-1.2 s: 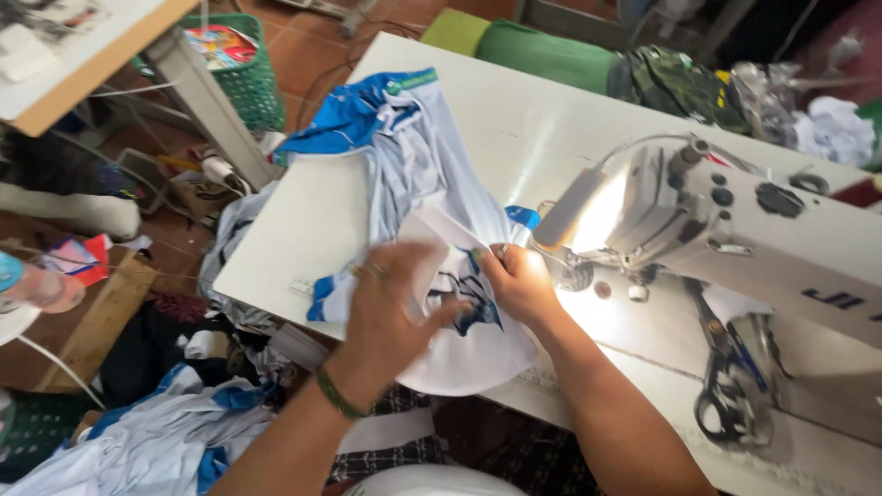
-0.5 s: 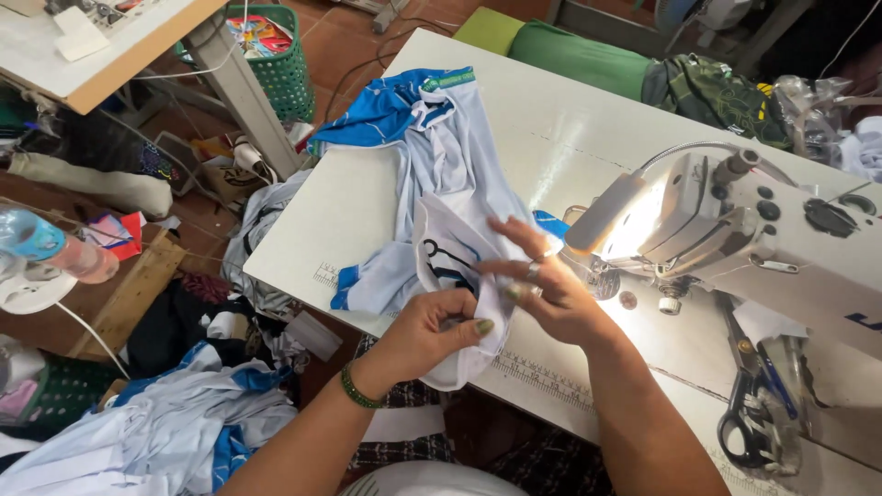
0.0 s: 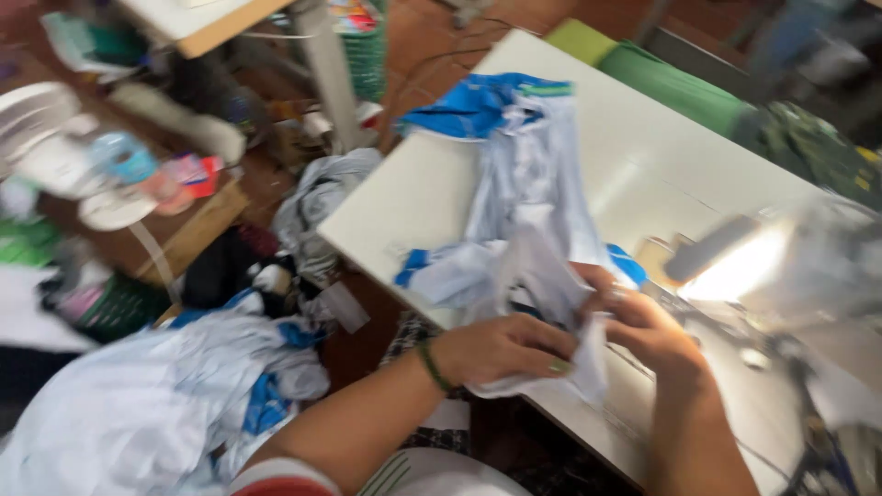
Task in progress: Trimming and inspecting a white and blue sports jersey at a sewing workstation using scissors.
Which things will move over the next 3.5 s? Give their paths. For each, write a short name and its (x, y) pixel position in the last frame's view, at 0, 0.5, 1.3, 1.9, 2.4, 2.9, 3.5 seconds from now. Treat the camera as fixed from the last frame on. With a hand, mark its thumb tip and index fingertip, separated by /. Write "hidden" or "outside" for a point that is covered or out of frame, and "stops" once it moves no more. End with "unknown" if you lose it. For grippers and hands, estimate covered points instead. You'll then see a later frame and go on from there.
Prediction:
white and blue sports jersey: (526, 237) (563, 257) (565, 250) (556, 214) (552, 228) (564, 227) (498, 198)
left hand: (581, 374)/(601, 371) (558, 336)/(558, 320) (556, 239)/(563, 221) (533, 267)/(537, 222) (559, 332)/(548, 314) (537, 296)/(530, 314) (590, 285)/(586, 270)
right hand: (623, 333)/(606, 330) (621, 298)/(620, 279) (597, 312)/(597, 317) (607, 302)/(602, 303) (631, 293)/(627, 272) (610, 294)/(615, 258) (577, 337)/(629, 303)

